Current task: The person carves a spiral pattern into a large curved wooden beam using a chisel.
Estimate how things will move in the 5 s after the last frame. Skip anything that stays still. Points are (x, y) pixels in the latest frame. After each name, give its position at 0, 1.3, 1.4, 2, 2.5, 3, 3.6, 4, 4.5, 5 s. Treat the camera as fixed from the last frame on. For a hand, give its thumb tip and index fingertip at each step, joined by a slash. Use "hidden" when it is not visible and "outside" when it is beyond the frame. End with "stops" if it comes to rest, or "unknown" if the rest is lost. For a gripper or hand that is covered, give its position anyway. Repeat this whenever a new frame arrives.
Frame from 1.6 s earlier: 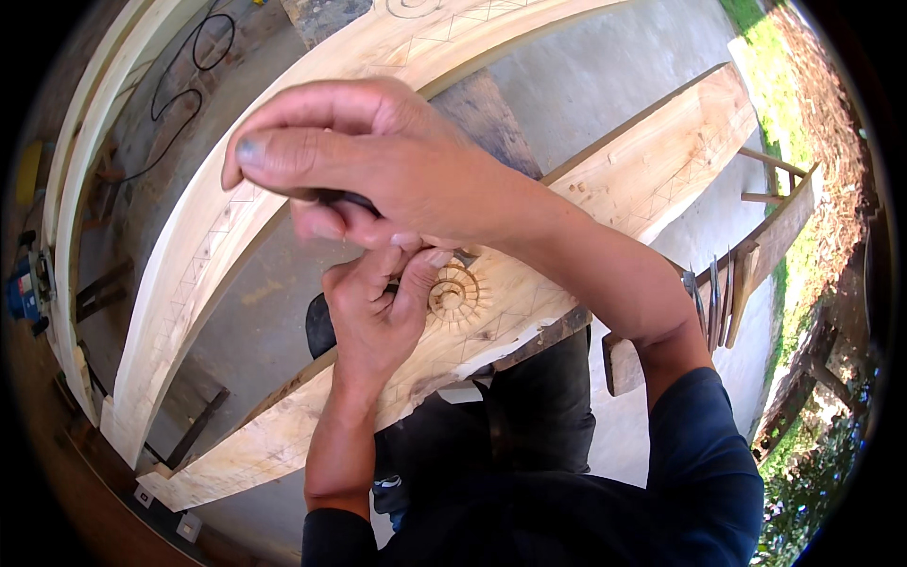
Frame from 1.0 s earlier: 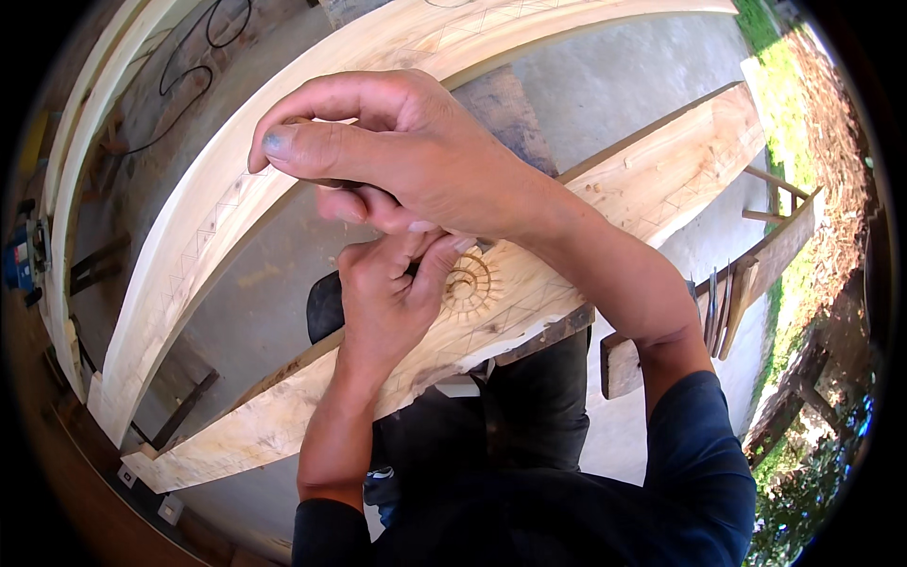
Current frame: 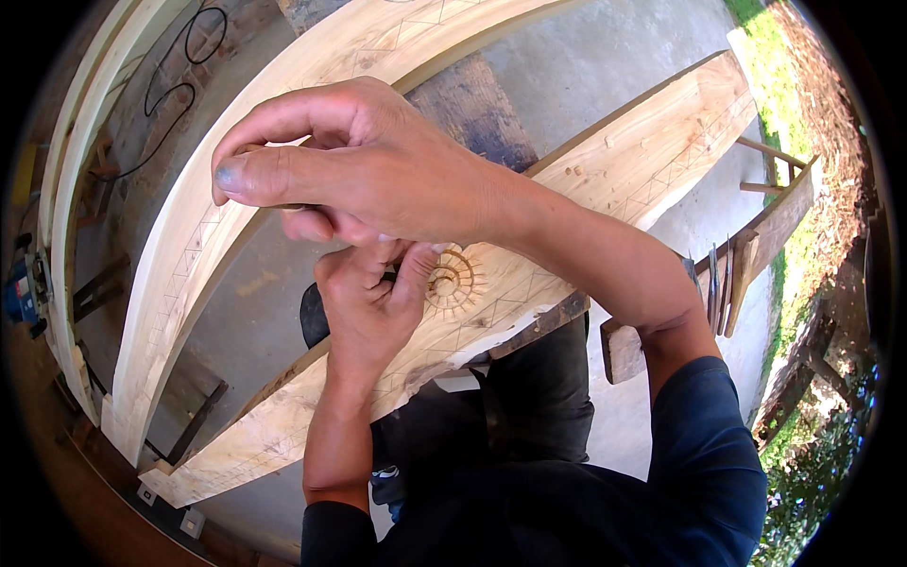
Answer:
wood-handled steel carving chisel: (312, 207) (310, 183) (307, 186) (311, 188) (312, 183) (313, 188) (261, 211) (290, 205) (634, 252) (635, 260)
left hand: (430, 238)/(425, 228) (431, 233)/(426, 227) (432, 233)/(426, 228) (433, 233)/(425, 235) (432, 235)/(424, 238) (432, 234)/(423, 239) (422, 252)/(412, 247) (414, 243)/(407, 224) (423, 239)/(420, 219) (446, 248)/(440, 244)
right hand: (223, 187)/(230, 197) (235, 149)/(238, 168) (234, 154)/(234, 169) (230, 158)/(234, 172) (235, 154)/(241, 172) (236, 159)/(241, 175) (219, 249)/(231, 239) (224, 241)/(257, 246) (786, 202)/(713, 222) (774, 270)/(685, 253)

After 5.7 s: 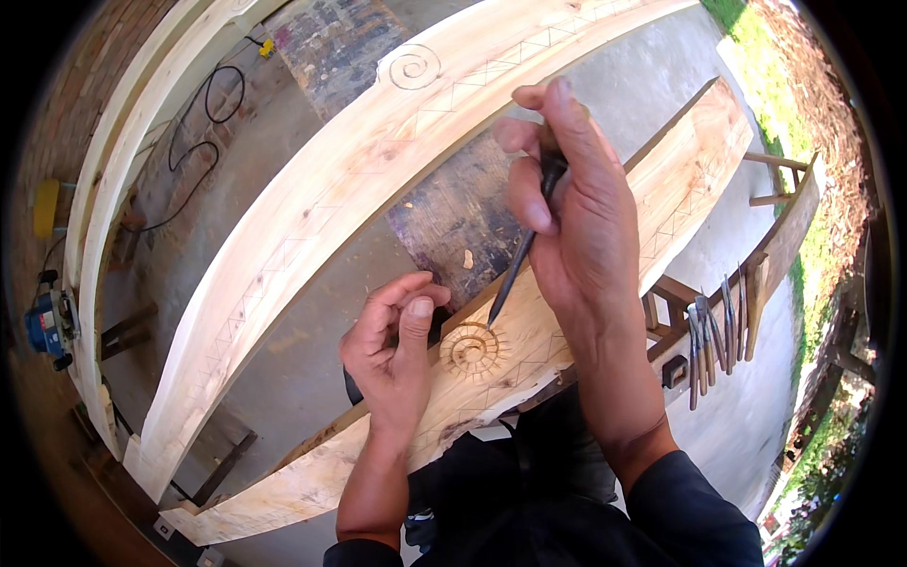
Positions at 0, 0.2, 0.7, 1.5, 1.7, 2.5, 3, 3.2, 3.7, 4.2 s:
wood-handled steel carving chisel: (533, 230) (441, 208) (417, 233) (413, 249) (425, 229) (563, 410) (555, 420) (545, 413) stops
left hand: (422, 295)/(424, 278) (451, 291)/(439, 270) (452, 281)/(457, 279) (455, 288)/(455, 292) (457, 288)/(454, 282) (541, 374)/(543, 351) (532, 376)/(536, 361) (524, 374)/(530, 358) stops
right hand: (570, 85)/(523, 101) (404, 71)/(402, 93) (328, 108)/(337, 159) (325, 148)/(345, 184) (349, 114)/(366, 166) (574, 548)/(580, 498) (533, 523)/(557, 502) (526, 516)/(547, 497) (527, 508)/(548, 492) (518, 506)/(541, 491)

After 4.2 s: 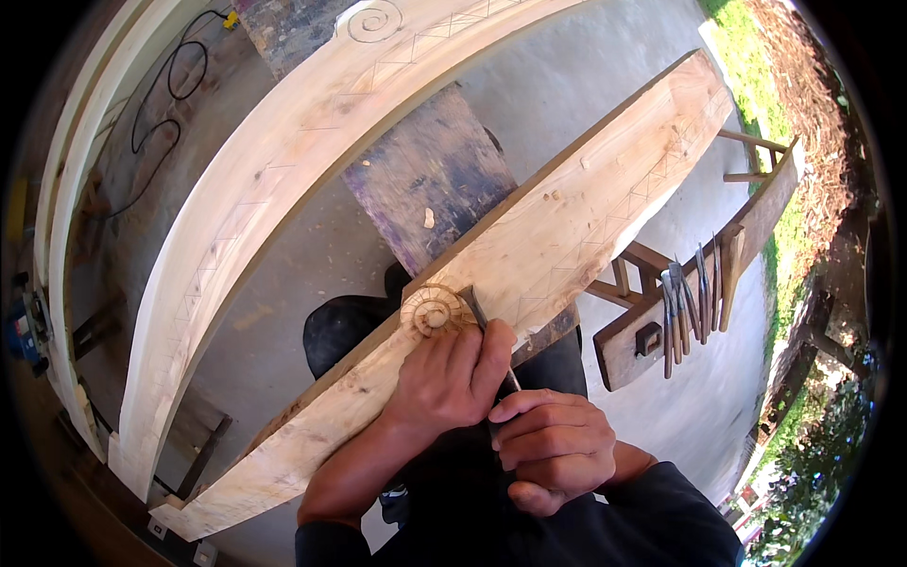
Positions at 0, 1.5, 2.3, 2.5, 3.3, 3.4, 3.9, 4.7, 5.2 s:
wood-handled steel carving chisel: (513, 383) (513, 394) (512, 388) (512, 387) (509, 388) (513, 395) (506, 403) stops
left hand: (499, 340)/(494, 322) (499, 358)/(505, 336) (500, 352)/(508, 332) (501, 351)/(507, 332) (495, 351)/(502, 335) (499, 355)/(505, 339) (493, 361)/(502, 344) (490, 366)/(502, 340) (492, 370)/(502, 342)
right hand: (495, 483)/(518, 465) (485, 492)/(517, 471) (482, 505)/(515, 475) (482, 501)/(517, 475) (478, 503)/(510, 474) (480, 506)/(513, 478) (469, 510)/(501, 483) (471, 506)/(498, 479) (467, 505)/(490, 482)

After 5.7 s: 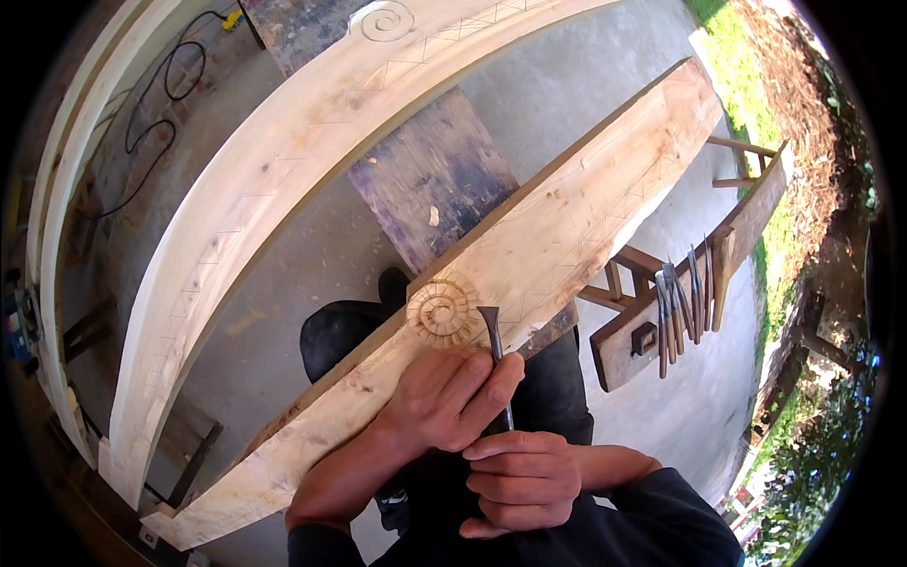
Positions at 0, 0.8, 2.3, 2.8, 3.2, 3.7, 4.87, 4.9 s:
wood-handled steel carving chisel: (509, 412) (561, 409) (701, 397) (680, 354) (608, 421) (515, 417) (497, 404) (498, 404)
left hand: (500, 372)/(512, 346) (469, 332)/(469, 304) (536, 460)/(531, 462) (545, 429)/(549, 425) (552, 409)/(579, 385) (504, 386)/(536, 362) (488, 361)/(495, 335) (489, 361)/(495, 336)
right hand: (460, 511)/(496, 488) (521, 523)/(546, 492) (740, 383)/(719, 398) (711, 335)/(695, 353) (566, 488)/(591, 481) (451, 539)/(492, 506) (450, 541)/(479, 492) (450, 541)/(479, 492)

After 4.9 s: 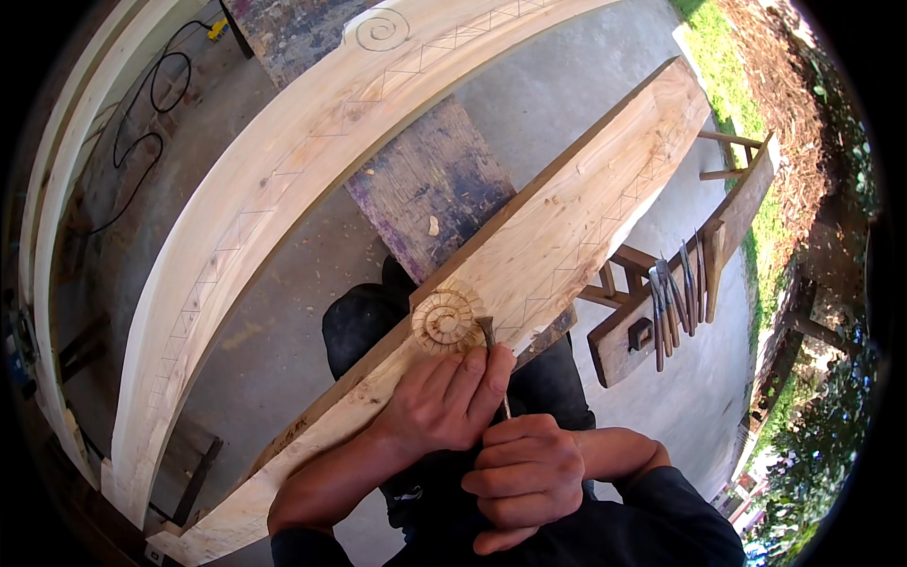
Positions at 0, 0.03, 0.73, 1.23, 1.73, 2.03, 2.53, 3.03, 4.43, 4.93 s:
wood-handled steel carving chisel: (506, 408) (506, 408) (506, 405) (505, 400) (518, 424) (520, 412) (522, 407) (523, 404) (522, 409) (522, 397)
left hand: (493, 367)/(499, 341) (494, 366)/(499, 341) (499, 362)/(498, 342) (491, 363)/(498, 338) (515, 378)/(518, 360) (521, 369)/(514, 354) (519, 365)/(510, 351) (518, 365)/(511, 349) (516, 371)/(511, 354) (510, 363)/(514, 341)
right hand: (469, 545)/(494, 495) (469, 545)/(494, 495) (475, 541)/(493, 493) (488, 532)/(492, 487) (466, 533)/(497, 502) (483, 521)/(513, 493) (494, 514)/(521, 487) (496, 510)/(520, 483) (506, 509)/(520, 487) (496, 495)/(514, 476)

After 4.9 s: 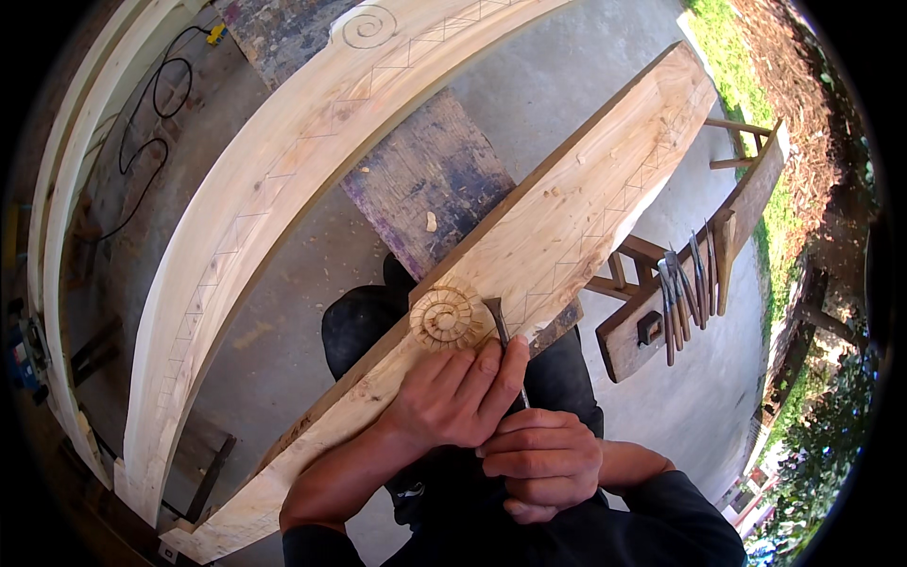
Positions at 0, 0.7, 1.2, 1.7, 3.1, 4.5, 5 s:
wood-handled steel carving chisel: (523, 394) (517, 399) (515, 398) (511, 396) (594, 373) (538, 421) (521, 400)
left hand: (512, 359)/(514, 337) (508, 363)/(507, 341) (506, 362)/(505, 339) (497, 362)/(504, 336) (488, 336)/(466, 301) (525, 390)/(529, 371) (516, 384)/(520, 353)
right hand: (495, 494)/(515, 474) (491, 499)/(509, 479) (492, 498)/(506, 478) (490, 494)/(507, 474) (559, 454)/(580, 443) (525, 493)/(543, 484) (490, 498)/(523, 481)

